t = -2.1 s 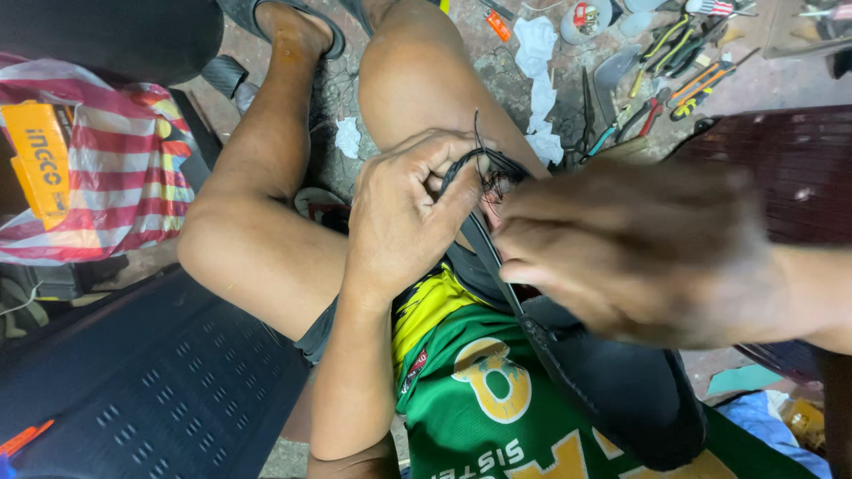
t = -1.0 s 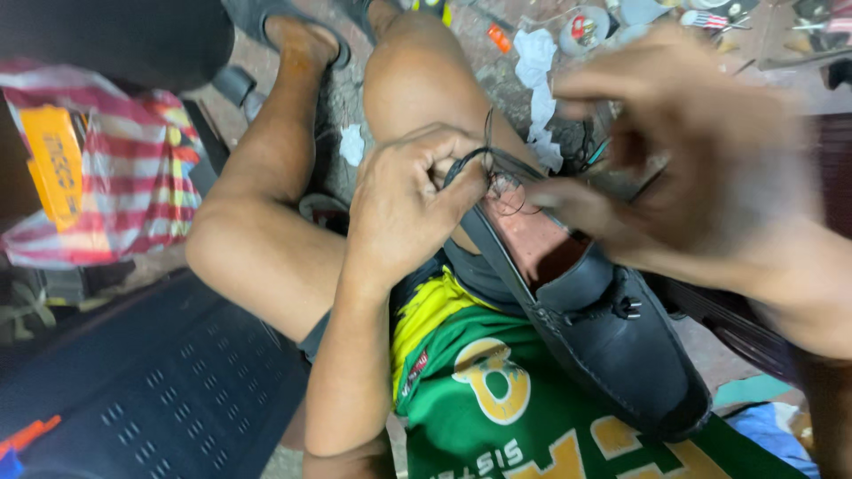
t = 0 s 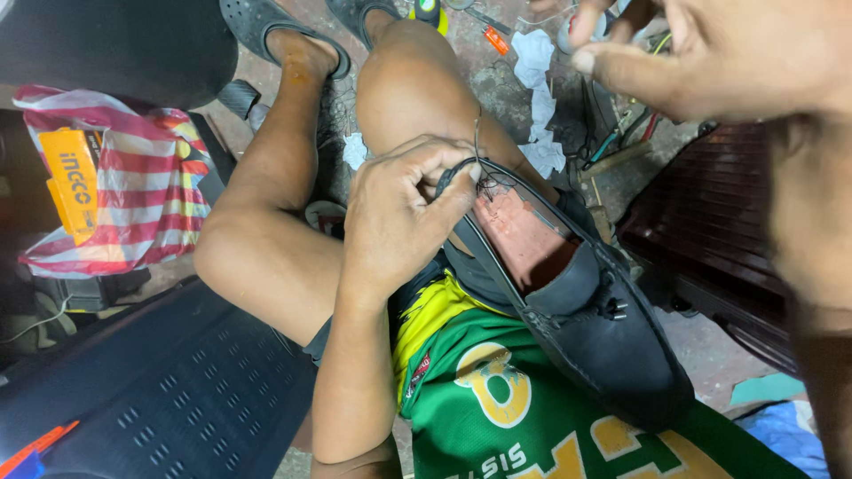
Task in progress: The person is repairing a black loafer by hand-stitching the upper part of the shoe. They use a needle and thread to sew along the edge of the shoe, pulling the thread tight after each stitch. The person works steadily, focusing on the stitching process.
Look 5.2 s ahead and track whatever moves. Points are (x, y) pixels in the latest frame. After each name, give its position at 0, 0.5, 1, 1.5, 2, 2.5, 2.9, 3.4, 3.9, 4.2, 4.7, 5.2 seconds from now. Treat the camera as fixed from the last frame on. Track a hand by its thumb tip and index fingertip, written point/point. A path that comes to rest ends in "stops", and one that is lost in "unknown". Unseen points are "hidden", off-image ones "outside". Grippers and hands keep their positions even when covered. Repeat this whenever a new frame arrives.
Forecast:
black loafer: (570, 293) (572, 279) (564, 277) (568, 280) (586, 294) (580, 286) (580, 287) (585, 283) (596, 276) (595, 277) (570, 314) (547, 280)
sewing needle: hidden (484, 141) (480, 139) (479, 157) (478, 174) (484, 173) (487, 174) (483, 172) (485, 173) (486, 174) (474, 138) hidden
black thread: (482, 166) (484, 133) (470, 105) (467, 136) (460, 122) (449, 118) (452, 116) (449, 113) (452, 112) (449, 115) (492, 187) (490, 176)
left hand: (470, 175)/(469, 159) (475, 174)/(475, 158) (470, 177)/(470, 159) (467, 169)/(465, 157) (467, 161)/(468, 151) (466, 159)/(468, 151) (467, 157)/(469, 149) (465, 150)/(464, 144) (463, 152)/(461, 143) (466, 152)/(464, 149) (468, 177)/(479, 149) (475, 181)/(467, 152)
right hand: (574, 69)/(570, 35) (496, 157)/(500, 142) (491, 157)/(498, 139) (603, 82)/(620, 68) (512, 185)/(501, 171) (499, 181)/(520, 160) (510, 227)/(508, 206) (493, 188)/(522, 174) (484, 189)/(528, 172) (503, 195)/(524, 168) (482, 150)/(508, 129) (468, 139)/(490, 134)

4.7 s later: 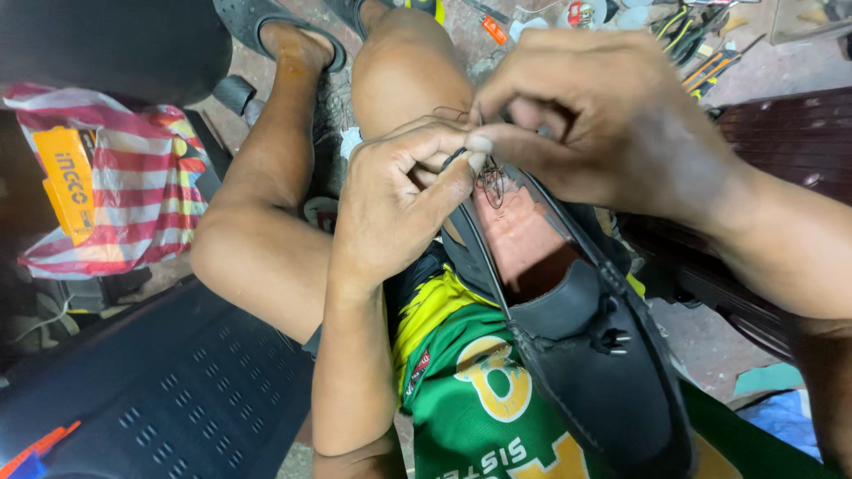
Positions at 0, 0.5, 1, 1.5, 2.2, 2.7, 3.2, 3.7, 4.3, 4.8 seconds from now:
black loafer: (570, 309) (546, 275) (541, 272) (544, 272) (538, 274) (559, 272) (581, 271) (578, 285) (574, 278) (562, 287)
sewing needle: (471, 129) hidden hidden hidden (493, 178) (491, 170) stops
black thread: (490, 180) (488, 168) (487, 163) (485, 176) (473, 147) (435, 121) (455, 118) (455, 121) (455, 113) (463, 122)
left hand: (466, 170)/(477, 141) (474, 173)/(465, 144) (467, 178)/(467, 147) (468, 175)/(466, 142) (468, 173)/(471, 145) (483, 191)/(469, 149) (468, 168)/(469, 145) (469, 163)/(473, 143) (460, 168)/(465, 149) (465, 174)/(471, 151)
right hand: (479, 141)/(506, 119) (466, 130)/(488, 125) (468, 119)/(492, 120) (463, 142)/(484, 131) (534, 205)/(515, 191) (502, 169)/(517, 165) (505, 173)/(511, 160) (510, 190)/(528, 181) (486, 178)/(508, 163) (495, 181)/(505, 173)

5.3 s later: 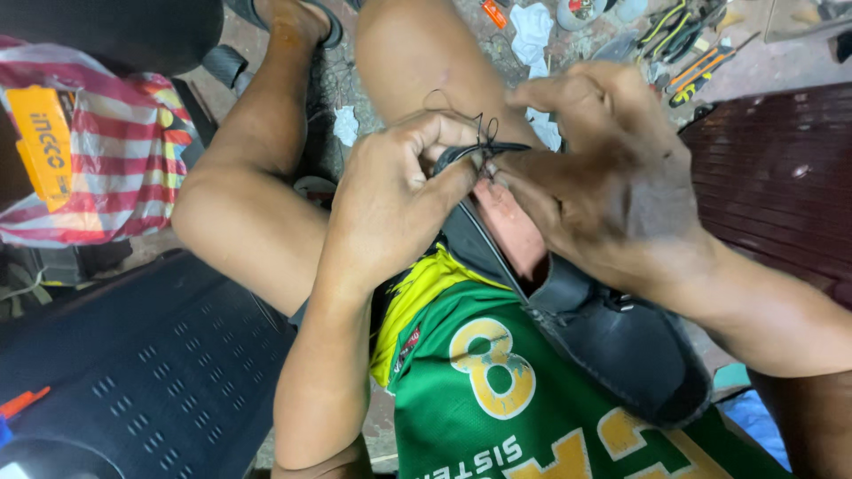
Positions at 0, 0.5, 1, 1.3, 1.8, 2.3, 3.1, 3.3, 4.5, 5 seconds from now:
black loafer: (570, 293) (515, 277) (518, 283) (516, 290) (501, 287) (494, 276) (504, 282) (506, 279) (506, 281) (506, 270)
sewing needle: (485, 157) (450, 170) (455, 170) (450, 183) (455, 179) (452, 176) (462, 185) (459, 183) (465, 197) (477, 165)
black thread: (477, 128) (443, 139) (450, 147) (445, 150) (452, 169) (460, 145) (461, 146) (462, 169) (463, 186) (467, 169)
left hand: (460, 172)/(466, 146) (431, 178)/(435, 152) (438, 182)/(442, 159) (440, 187)/(441, 165) (439, 174)/(436, 157) (440, 174)/(445, 152) (442, 174)/(446, 173) (447, 171)/(446, 162) (446, 174)/(453, 150) (446, 169)/(461, 149)
right hand: (515, 184)/(517, 173) (466, 183)/(465, 171) (462, 189)/(464, 176) (459, 203)/(461, 183) (468, 203)/(464, 173) (463, 190)/(472, 175) (467, 199)/(487, 199) (476, 204)/(495, 205) (473, 213)/(481, 209) (483, 184)/(489, 172)

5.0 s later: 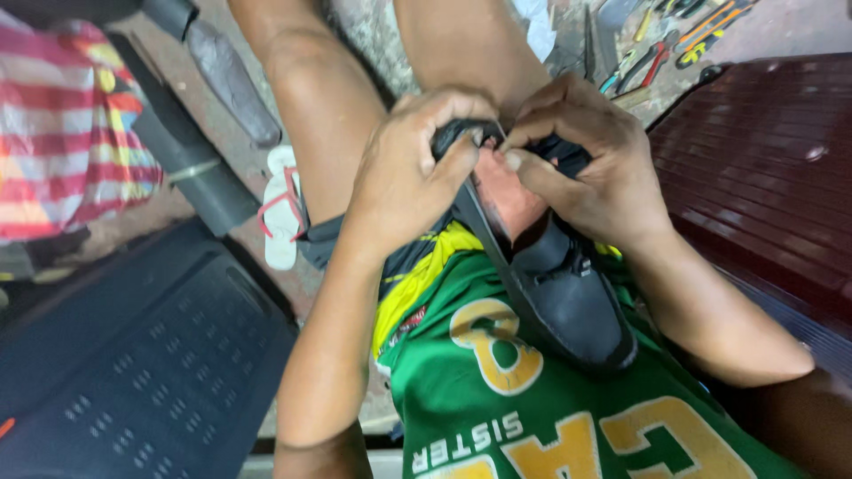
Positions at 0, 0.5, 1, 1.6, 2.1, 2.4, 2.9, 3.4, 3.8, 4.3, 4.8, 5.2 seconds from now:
black loafer: (535, 253) (545, 255) (528, 224) (528, 208) (535, 209) (533, 209) (535, 214) (537, 207) (533, 205) (531, 200) (542, 202) (538, 204)
sewing needle: (502, 136) (525, 141) (640, 153) (587, 32) (629, 35) (661, 37) (642, 62) (625, 83) (650, 143) (629, 183) (651, 152) (614, 179)
black thread: (490, 141) (509, 146) (508, 131) (498, 127) (506, 120) (506, 115) (496, 131) (497, 130) (503, 119) (501, 123) (527, 143) (525, 142)
left hand: (466, 142)/(483, 117) (512, 193)/(469, 94) (454, 161)/(440, 66) (473, 113)/(478, 77) (468, 133)/(483, 75) (489, 120)/(463, 73) (465, 146)/(473, 76) (475, 109)/(482, 73) (474, 96)/(480, 72) (475, 89)/(484, 67) (485, 99)/(494, 75) (482, 98)/(492, 75)
right hand: (508, 158)/(515, 144) (530, 150)/(539, 143) (612, 144)/(620, 141) (611, 51)/(614, 93) (743, 53)/(694, 95) (666, 62)/(629, 92) (650, 49)/(627, 89) (626, 103)/(618, 122) (673, 168)/(642, 195) (639, 195)/(615, 210) (663, 170)/(642, 201) (629, 198)/(613, 207)

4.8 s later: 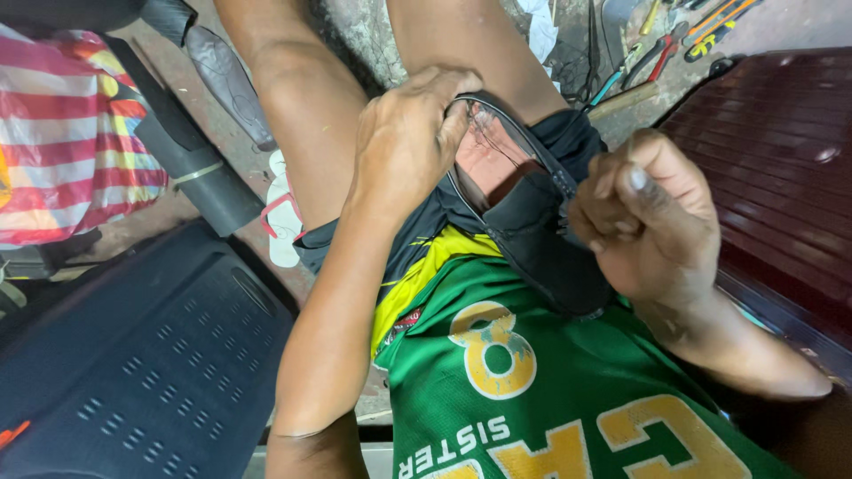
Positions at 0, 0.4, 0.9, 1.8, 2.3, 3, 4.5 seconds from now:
black loafer: (526, 206) (523, 207) (524, 208) (531, 212) (523, 241) (544, 236) (527, 237)
sewing needle: (628, 157) (593, 184) (603, 159) (557, 164) (489, 157) (506, 131) (488, 107)
black thread: (503, 149) (502, 148) (505, 146) (468, 125) (471, 139) (483, 137) (486, 133)
left hand: (465, 103)/(472, 78) (461, 102)/(472, 78) (461, 116)/(471, 82) (455, 104)/(455, 90) (459, 109)/(464, 97) (467, 109)/(468, 106) (472, 112)/(480, 104)
right hand: (640, 176)/(622, 206) (608, 204)/(594, 212) (611, 179)/(597, 202) (587, 183)/(558, 189) (507, 169)/(513, 161) (530, 137)/(531, 135) (522, 135)/(523, 123)

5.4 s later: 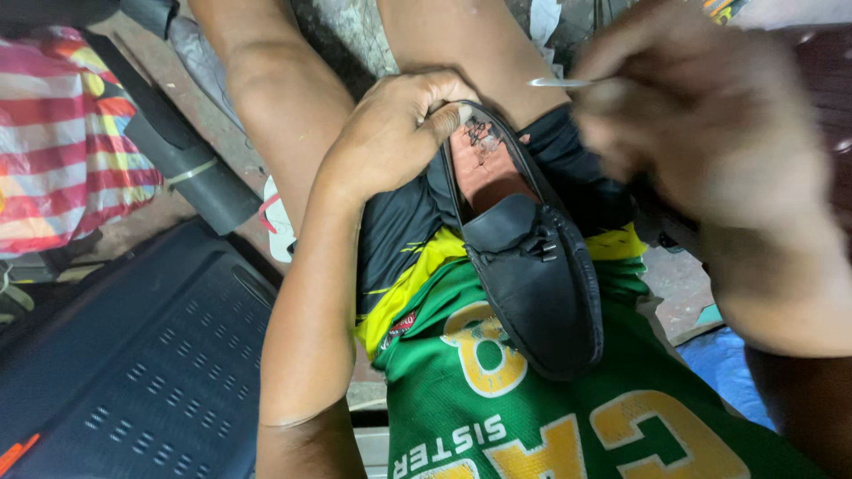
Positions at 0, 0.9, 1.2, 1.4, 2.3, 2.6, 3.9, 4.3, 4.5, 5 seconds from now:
black loafer: (516, 239) (518, 223) (509, 226) (511, 226) (507, 229) (513, 225) (510, 230) (513, 235) (513, 231) (525, 218)
sewing needle: (559, 82) (613, 232) (599, 186) (636, 172) hidden hidden (512, 114) (487, 126) (485, 138) (492, 111)
left hand: (466, 110)/(475, 99) (460, 99)/(466, 81) (449, 100)/(455, 88) (449, 104)/(456, 88) (447, 101)/(449, 92) (449, 100)/(457, 87) (461, 112)/(459, 93) (449, 110)/(466, 90) (450, 127)/(465, 103) (452, 99)/(457, 91)
right hand: (600, 105)/(590, 80) (603, 233)/(597, 222) (629, 216)/(601, 195) (643, 203)/(615, 190) (686, 186)/(702, 181) (733, 219)/(729, 220) (548, 121)/(546, 120) (508, 147)/(502, 142) (508, 137)/(511, 142) (503, 113)/(512, 115)

